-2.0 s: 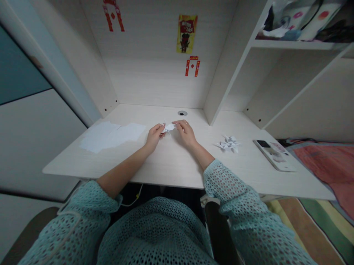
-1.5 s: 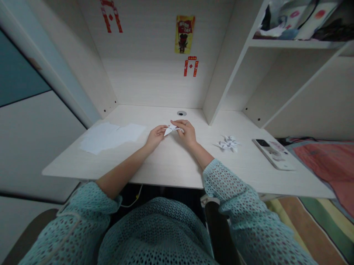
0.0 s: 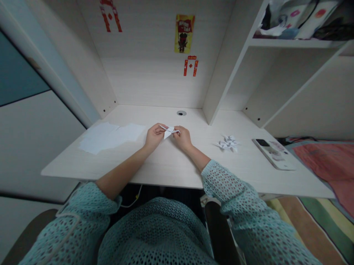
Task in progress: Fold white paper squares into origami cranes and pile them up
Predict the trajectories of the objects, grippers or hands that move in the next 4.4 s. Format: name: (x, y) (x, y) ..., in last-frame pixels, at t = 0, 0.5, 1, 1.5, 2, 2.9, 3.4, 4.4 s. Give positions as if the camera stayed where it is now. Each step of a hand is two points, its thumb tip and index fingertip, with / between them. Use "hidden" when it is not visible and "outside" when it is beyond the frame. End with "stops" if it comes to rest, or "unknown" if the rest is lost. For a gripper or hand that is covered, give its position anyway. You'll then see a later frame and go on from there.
left hand: (170, 133)/(167, 129) (163, 129)/(163, 124) (165, 131)/(165, 126) (164, 132)/(165, 127) (164, 132)/(165, 128) (166, 133)/(167, 129) (167, 134)/(166, 127) (170, 137)/(169, 131)
right hand: (174, 132)/(170, 135) (172, 126)/(167, 135) (165, 134)/(165, 134) (164, 134)/(165, 137) (164, 136)/(165, 135) (174, 126)/(175, 127) (174, 129)/(175, 131) unknown

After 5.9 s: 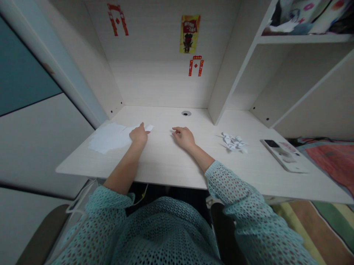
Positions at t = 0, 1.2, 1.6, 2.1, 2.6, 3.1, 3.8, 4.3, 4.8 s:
white paper square: (142, 132) (176, 128) (173, 126) (169, 123) (171, 122) (173, 129) stops
left hand: (150, 131)/(143, 124) (177, 138)/(175, 122) (168, 127)/(154, 113) (168, 129)/(163, 124) (172, 133)/(164, 114) (172, 130)/(168, 131) (172, 129)/(170, 127) (171, 129)/(169, 122) (170, 128)/(168, 121)
right hand: (174, 134)/(172, 129) (180, 126)/(179, 130) (182, 126)/(181, 124) (178, 133)/(177, 130) (179, 132)/(179, 123) (179, 128)/(179, 124) (176, 131)/(176, 126) stops

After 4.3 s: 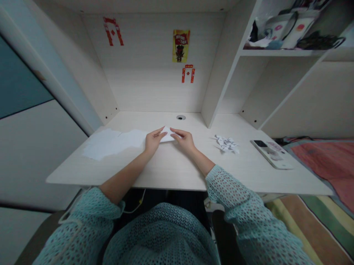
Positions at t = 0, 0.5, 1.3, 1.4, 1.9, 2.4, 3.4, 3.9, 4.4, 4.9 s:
left hand: (167, 133)/(164, 127) (166, 132)/(164, 126) (167, 135)/(164, 129) (167, 135)/(165, 131) (165, 131)/(165, 132) (166, 132)/(164, 136) (163, 131)/(161, 136) (164, 130)/(162, 135) (173, 137)/(168, 131) (172, 137)/(170, 134)
right hand: (172, 135)/(170, 129) (172, 135)/(171, 128) (173, 136)/(170, 130) (173, 137)/(169, 132) (169, 133)/(170, 135) (167, 136)/(169, 138) (168, 137)/(171, 141) (169, 138)/(173, 142) (171, 133)/(174, 138) (172, 134)/(175, 138)

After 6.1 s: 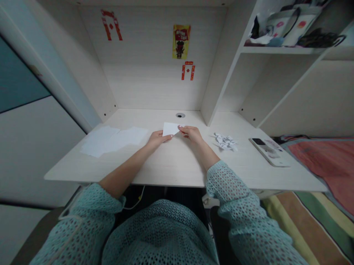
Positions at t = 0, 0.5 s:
right hand: (180, 126)/(182, 131) (183, 123)/(182, 122)

